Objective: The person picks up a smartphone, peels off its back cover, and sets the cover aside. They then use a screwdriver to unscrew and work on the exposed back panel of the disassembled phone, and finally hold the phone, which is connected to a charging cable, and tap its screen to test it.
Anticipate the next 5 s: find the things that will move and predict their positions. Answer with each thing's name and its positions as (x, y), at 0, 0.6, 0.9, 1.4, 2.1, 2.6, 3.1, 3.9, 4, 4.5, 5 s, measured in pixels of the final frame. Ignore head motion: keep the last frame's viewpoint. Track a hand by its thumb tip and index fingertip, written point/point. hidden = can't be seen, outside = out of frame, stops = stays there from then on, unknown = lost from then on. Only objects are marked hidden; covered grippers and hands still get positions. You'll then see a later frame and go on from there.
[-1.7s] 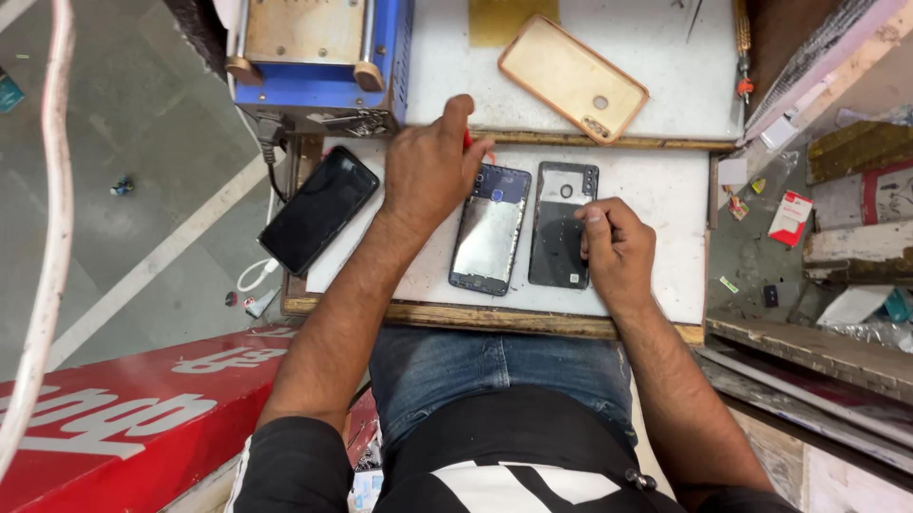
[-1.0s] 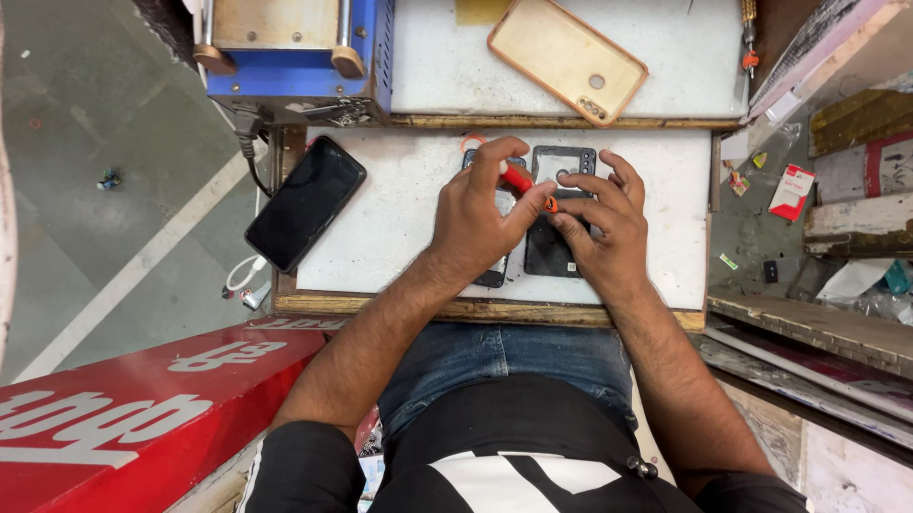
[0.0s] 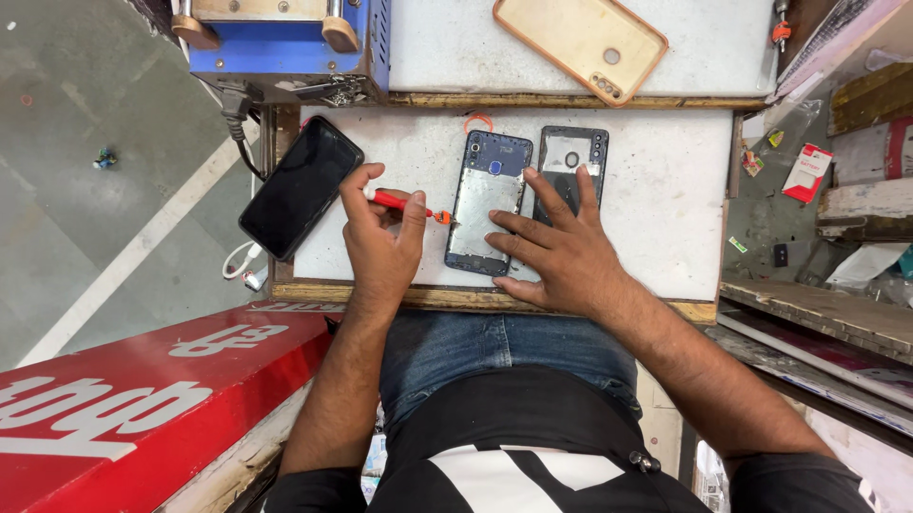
red-handled screwdriver: (405, 207) (425, 163) (437, 151) (455, 143) (464, 147) (454, 137) (446, 137) (425, 149) (431, 152) (450, 181) (447, 170)
opened blue phone with exposed metal plate: (488, 202) (492, 192) (491, 192) (491, 192) (491, 192) (491, 192) (491, 192) (491, 192) (491, 192) (491, 192) (496, 186)
left hand: (419, 196)/(382, 169) (446, 165)/(410, 131) (460, 153)/(424, 115) (476, 151)/(458, 109) (469, 151)/(471, 109) (470, 142)/(457, 98) (469, 135)/(446, 105) (442, 146)/(414, 122) (451, 150)/(424, 124) (465, 176)/(440, 147) (453, 161)/(430, 139)
right hand: (498, 285)/(493, 240) (518, 261)/(512, 229) (568, 209)/(566, 195) (613, 190)/(591, 174) (611, 186)/(614, 219) (628, 185)/(611, 221) (563, 195)/(570, 189) (562, 193)/(559, 184) (556, 200)/(557, 184) (548, 219)/(540, 203) (509, 271)/(510, 226)

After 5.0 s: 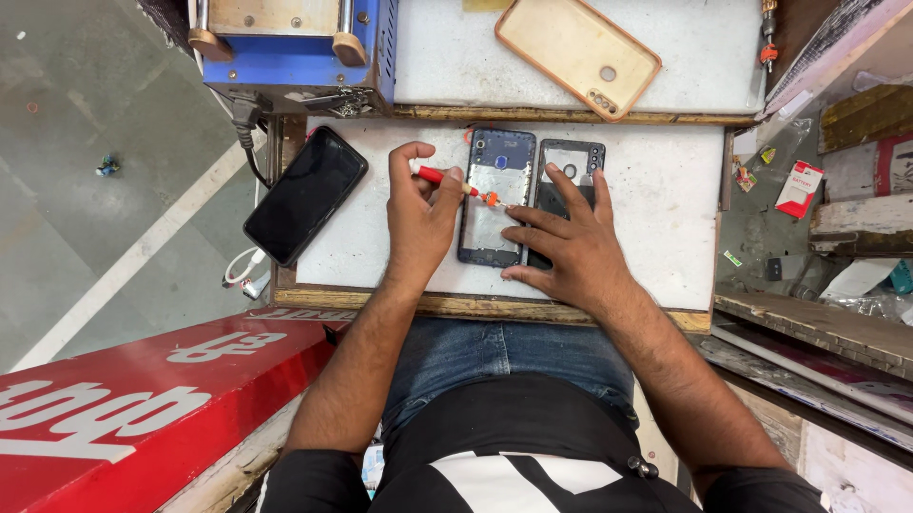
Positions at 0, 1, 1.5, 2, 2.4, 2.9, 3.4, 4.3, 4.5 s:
red-handled screwdriver: (448, 181) (434, 220) (440, 215) (447, 210) (452, 213) (459, 216) (465, 219) (425, 205) (431, 202)
opened blue phone with exposed metal plate: (496, 197) (496, 180) stops
left hand: (454, 172)/(432, 151) (454, 217)/(425, 187) (475, 232)/(489, 209) (461, 215)/(450, 181) (466, 225)/(478, 199) (473, 223)/(474, 192) (468, 216)/(468, 184) (444, 203)/(416, 172) (451, 201)/(422, 168)
right hand: (507, 280)/(508, 236) (527, 243)/(521, 227) (524, 243)/(519, 227) (523, 240)/(518, 223) (526, 238)/(519, 223) (527, 237)/(520, 221) (525, 238)/(519, 222) (525, 246)/(520, 229) (522, 249)/(520, 231)

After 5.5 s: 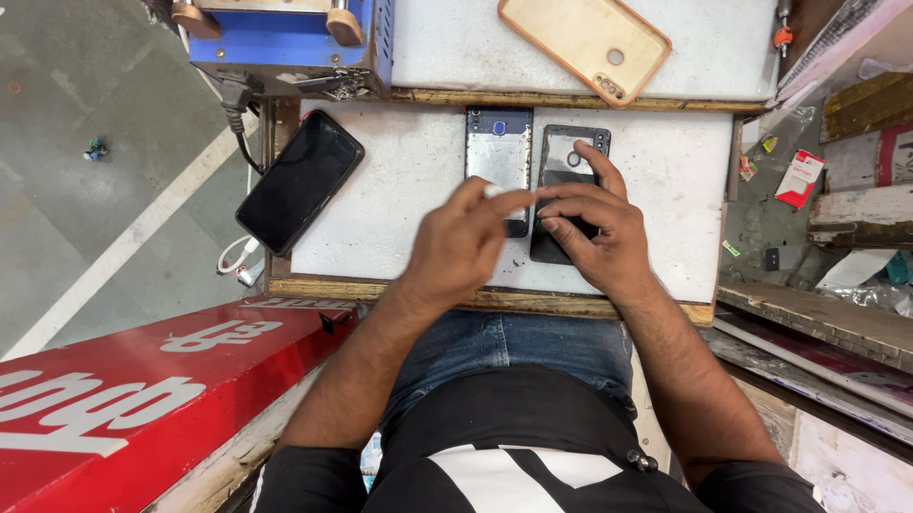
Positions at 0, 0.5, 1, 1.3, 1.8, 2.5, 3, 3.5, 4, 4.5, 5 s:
red-handled screwdriver: (499, 201) (516, 213) (523, 214) (548, 269) (459, 215) (464, 211) (473, 210) (481, 209) (473, 197) stops
left hand: (499, 220)/(522, 186) (534, 224)/(533, 216) (526, 238)/(530, 228) (534, 312)/(541, 296) (472, 223)/(490, 185) (475, 212)/(473, 172) (500, 220)/(498, 203) (489, 211)/(488, 173) (489, 206)/(476, 170) (496, 204)/(484, 174) (504, 205)/(486, 179)
right hand: (539, 224)/(545, 217) (539, 223)/(547, 221) (535, 235)/(544, 232) (549, 216)/(554, 213) (572, 190)/(578, 195) (572, 192)/(577, 196) (571, 192)/(576, 194) (549, 207)/(555, 206) (546, 209)/(546, 201) (529, 230)/(513, 204) (525, 234)/(514, 208)

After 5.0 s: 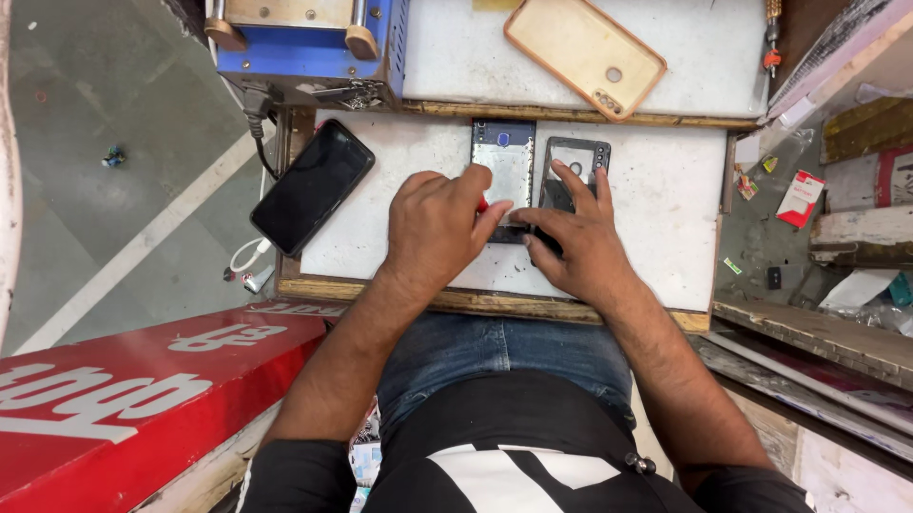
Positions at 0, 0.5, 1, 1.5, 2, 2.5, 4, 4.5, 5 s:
red-handled screwdriver: (482, 205) (496, 214) (476, 210) (514, 228) (517, 223) (521, 217) stops
left hand: (507, 215)/(491, 190) (516, 215)/(489, 189) (497, 213)/(481, 186) (516, 227)/(521, 198) (518, 229)/(523, 199) (514, 217)/(532, 182) (524, 229)/(535, 196) (528, 237)/(552, 208) (534, 225)/(530, 193)
right hand: (527, 244)/(516, 219) (530, 238)/(534, 227) (568, 221)/(549, 214) (566, 219)/(550, 212) (549, 227)/(540, 218) (542, 236)/(532, 226) (567, 216)/(556, 210) (564, 215)/(554, 208) (558, 217)/(548, 210)

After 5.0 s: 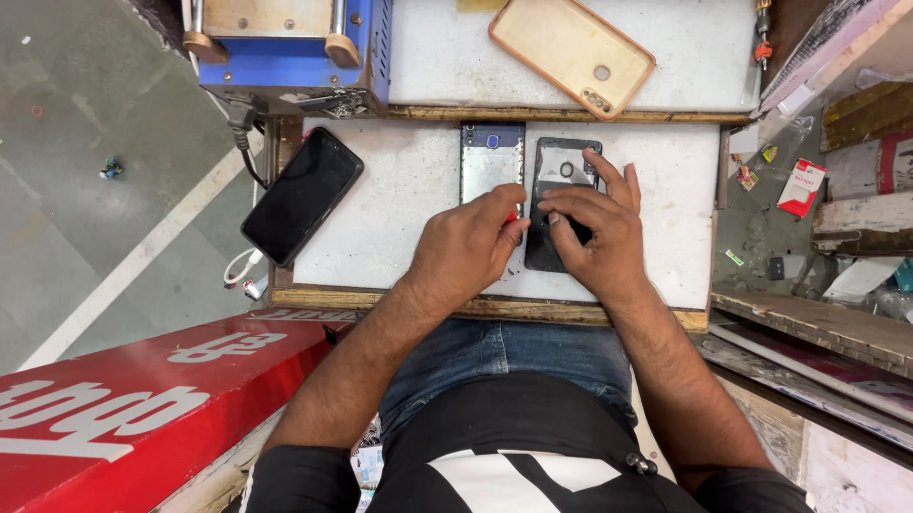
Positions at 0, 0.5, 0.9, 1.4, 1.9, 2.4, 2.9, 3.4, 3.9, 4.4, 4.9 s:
red-handled screwdriver: (512, 217) (519, 214) (524, 212) (519, 210) (513, 209) (508, 208) (497, 207) (495, 215) (493, 223) hidden hidden
left hand: (528, 226)/(522, 194) (521, 239)/(542, 211) (531, 224)/(526, 201) (535, 228)/(535, 196) (532, 232)/(540, 206) (537, 215)/(516, 184) (524, 212)/(503, 183) (520, 217)/(495, 189) (521, 227)/(502, 201) (533, 253)/(555, 224) (535, 240)/(562, 219)
right hand: (553, 216)/(543, 209) (552, 216)/(544, 209) (544, 228)/(535, 214) (540, 232)/(534, 216) (540, 240)/(529, 220) (533, 241)/(531, 224) (544, 227)/(533, 217) (531, 241)/(529, 228) (569, 217)/(557, 206) (530, 246)/(517, 223) (537, 243)/(524, 216)

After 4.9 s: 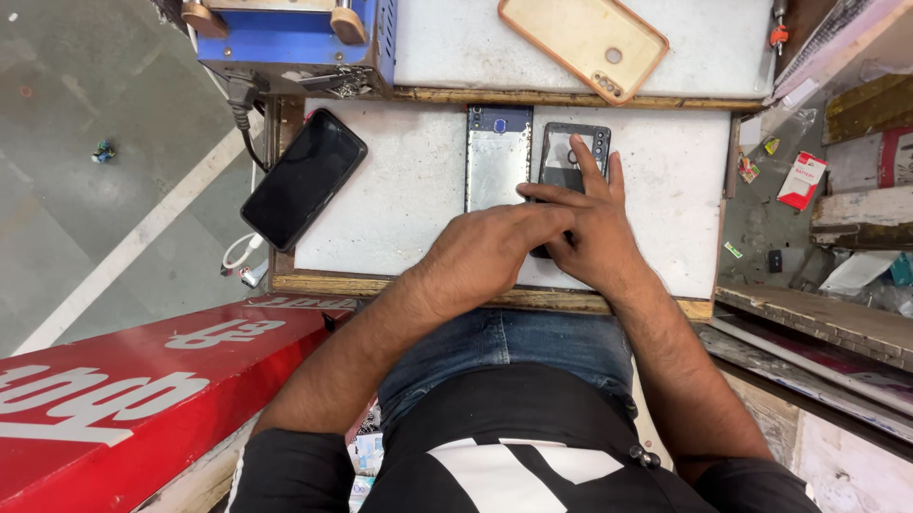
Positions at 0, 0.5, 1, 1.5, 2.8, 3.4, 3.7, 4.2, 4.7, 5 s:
red-handled screwdriver: hidden hidden (529, 211) hidden (507, 213) (510, 214) (467, 198) (472, 189) (495, 209) (493, 211)
left hand: (539, 228)/(567, 207) (541, 229)/(556, 193) (547, 223)/(542, 193) (548, 224)/(550, 195) (511, 237)/(514, 226) (513, 239)/(522, 229) (478, 197)/(478, 154) (486, 189)/(452, 140) (517, 212)/(504, 173) (517, 216)/(504, 178)
right hand: (539, 232)/(526, 204) (546, 229)/(526, 206) (543, 233)/(530, 212) (544, 235)/(527, 213) (555, 225)/(523, 191) (558, 226)/(525, 191) (541, 229)/(522, 205) (543, 214)/(547, 215) (559, 198)/(559, 189) (560, 198)/(558, 191)

